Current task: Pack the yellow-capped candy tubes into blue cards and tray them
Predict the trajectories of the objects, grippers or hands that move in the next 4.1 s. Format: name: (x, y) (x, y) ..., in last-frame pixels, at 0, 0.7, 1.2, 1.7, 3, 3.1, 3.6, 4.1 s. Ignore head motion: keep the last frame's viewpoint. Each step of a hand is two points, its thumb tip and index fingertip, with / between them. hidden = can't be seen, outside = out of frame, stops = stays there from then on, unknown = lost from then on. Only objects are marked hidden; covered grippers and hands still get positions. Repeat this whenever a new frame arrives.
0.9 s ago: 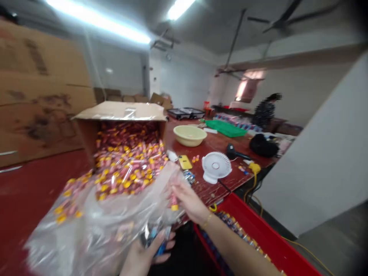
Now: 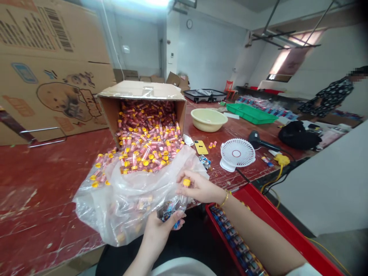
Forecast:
stack of blue card sleeves: (171, 212) (166, 207) (169, 207) (169, 204) (177, 212) (169, 209) (161, 213) (165, 215)
yellow-capped candy tube: (185, 190) (179, 207) (181, 206) (184, 202) hidden hidden hidden hidden
yellow-capped candy tube: hidden hidden hidden hidden hidden hidden (177, 167) (176, 193)
left hand: (183, 209)/(181, 209) (177, 198)/(183, 198) (182, 203)/(186, 201) (175, 196)/(182, 197) (188, 205)/(188, 206) (178, 204)/(180, 206) (172, 209)/(170, 209) (177, 207)/(177, 204)
right hand: (176, 193)/(178, 185) (175, 232)/(178, 199) (178, 224)/(180, 198) (178, 221)/(185, 194) (193, 171)/(193, 169) (171, 156)/(170, 152) (176, 163)/(180, 154) (176, 191)/(180, 186)

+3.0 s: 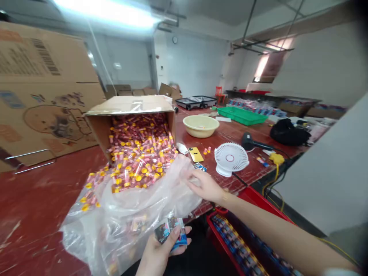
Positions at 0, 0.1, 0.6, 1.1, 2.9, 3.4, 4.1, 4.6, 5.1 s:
stack of blue card sleeves: (171, 233) (162, 230) (154, 236) (158, 238) hidden hidden (146, 239) (153, 242) (160, 239)
yellow-capped candy tube: hidden hidden (169, 181) (168, 212) outside hidden hidden hidden hidden
yellow-capped candy tube: hidden hidden hidden hidden hidden hidden hidden (168, 181) (169, 215)
left hand: (182, 224)/(184, 224) (171, 224)/(176, 225) (166, 230)/(164, 230) (170, 227)/(171, 223) unknown
right hand: (187, 183)/(187, 181) (165, 170)/(163, 165) (168, 177)/(172, 167) (167, 210)/(173, 203) outside outside/(325, 269) (153, 174)/(155, 171) (167, 180)/(172, 173) (169, 217)/(171, 211)

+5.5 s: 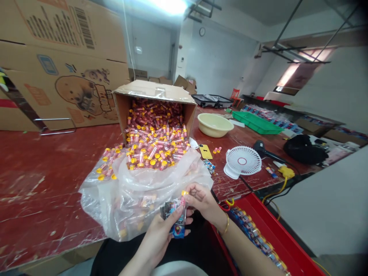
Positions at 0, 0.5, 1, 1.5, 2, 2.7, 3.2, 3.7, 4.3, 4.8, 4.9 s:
stack of blue card sleeves: (173, 216) (172, 212) (177, 211) (188, 214) (191, 213) (159, 212) (170, 213) (172, 213) (176, 210) (180, 215) (183, 214)
yellow-capped candy tube: (182, 204) (185, 210) (190, 212) (268, 215) (243, 211) hidden hidden hidden hidden hidden hidden
yellow-capped candy tube: hidden hidden hidden hidden hidden hidden (189, 183) (182, 195) (189, 210) (230, 208) (249, 220)
left hand: (184, 206)/(187, 207) (187, 209)/(187, 204) (191, 211)/(192, 210) (199, 211)/(197, 207) (199, 209)/(200, 208) (170, 209)/(167, 206) (185, 211)/(181, 216) (185, 207)/(185, 207) (191, 208)/(194, 210) (189, 208)/(192, 206) (193, 210)/(194, 208)
right hand: (186, 197)/(186, 198) (178, 231)/(185, 204) (179, 232)/(188, 203) (255, 214)/(270, 211) (237, 214)/(254, 205) (161, 156)/(165, 148) (189, 188)/(192, 178) (184, 195)/(186, 190) (184, 231)/(189, 202) (221, 215)/(233, 200) (239, 224)/(250, 215)

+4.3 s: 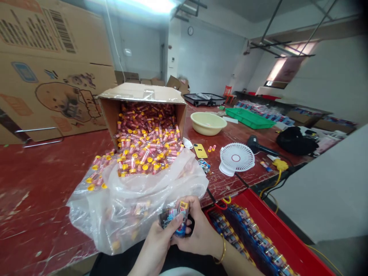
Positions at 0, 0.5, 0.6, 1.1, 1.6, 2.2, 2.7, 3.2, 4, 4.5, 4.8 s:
stack of blue card sleeves: (168, 218) (173, 221) (177, 220) (182, 218) (162, 225) (162, 223) (167, 220) (172, 223) (173, 225) stops
yellow-capped candy tube: (182, 216) (225, 208) (246, 217) (245, 215) hidden hidden hidden hidden hidden hidden hidden
yellow-capped candy tube: hidden hidden hidden hidden hidden (181, 187) (179, 200) (195, 192) (197, 194) (193, 191) (186, 199)
left hand: (183, 214)/(187, 215) (182, 214)/(186, 211) (187, 215)/(188, 212) (190, 214)/(192, 212) (170, 218)/(172, 219) (175, 222)/(171, 222) (180, 213)/(181, 213) (181, 212)/(186, 215) (186, 225)/(184, 228) (187, 225)/(184, 227) (188, 224)/(187, 226)
right hand: (178, 238)/(181, 207) (217, 216)/(228, 199) (236, 223)/(246, 212) (239, 220)/(254, 210) (158, 153)/(159, 148) (182, 188)/(187, 179) (181, 194)/(184, 191) (195, 185)/(198, 188) (191, 186)/(197, 188) (182, 188)/(190, 188) (177, 194)/(186, 190)

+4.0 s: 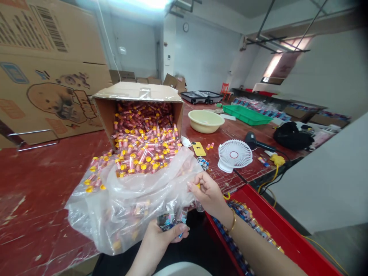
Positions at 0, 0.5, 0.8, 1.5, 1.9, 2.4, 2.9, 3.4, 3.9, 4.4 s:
stack of blue card sleeves: (173, 223) (174, 224) (174, 223) (171, 217) (172, 214) (186, 220) (184, 219) (156, 227) (165, 226) (169, 226)
yellow-capped candy tube: (197, 192) (192, 189) (185, 197) (186, 210) (187, 212) (262, 222) (249, 212) hidden hidden hidden
yellow-capped candy tube: hidden hidden hidden hidden hidden hidden hidden hidden (184, 185) (179, 196)
left hand: (186, 223)/(184, 225) (187, 223)/(184, 224) (188, 222)/(187, 223) (186, 210)/(189, 211) (187, 211)/(189, 213) (194, 213)/(196, 210) (195, 213)/(196, 212) (164, 216)/(169, 213) (180, 222)/(181, 225) (186, 225)/(179, 224)
right hand: (190, 184)/(197, 186) (181, 186)/(189, 186) (177, 193)/(185, 188) (180, 232)/(185, 204) (182, 232)/(187, 205) (253, 223)/(265, 216) (241, 213)/(254, 202) (162, 150)/(164, 146) (185, 181)/(187, 172) (177, 197)/(180, 191)

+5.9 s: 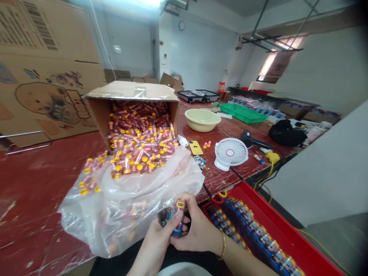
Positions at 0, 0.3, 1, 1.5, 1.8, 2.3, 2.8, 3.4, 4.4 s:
stack of blue card sleeves: (167, 217) (177, 218) (178, 216) (150, 222) (157, 221) (161, 226) (164, 219) (166, 218) (175, 214)
yellow-capped candy tube: hidden hidden hidden hidden (171, 174) (171, 197) (177, 217) (181, 218) (259, 223)
left hand: (180, 210)/(185, 213) (188, 212)/(189, 208) (187, 211)/(189, 212) (157, 214)/(166, 216) (169, 216)/(169, 218) (176, 219)/(174, 219) (176, 210)/(183, 211) (181, 215)/(187, 216) (185, 209)/(186, 204)

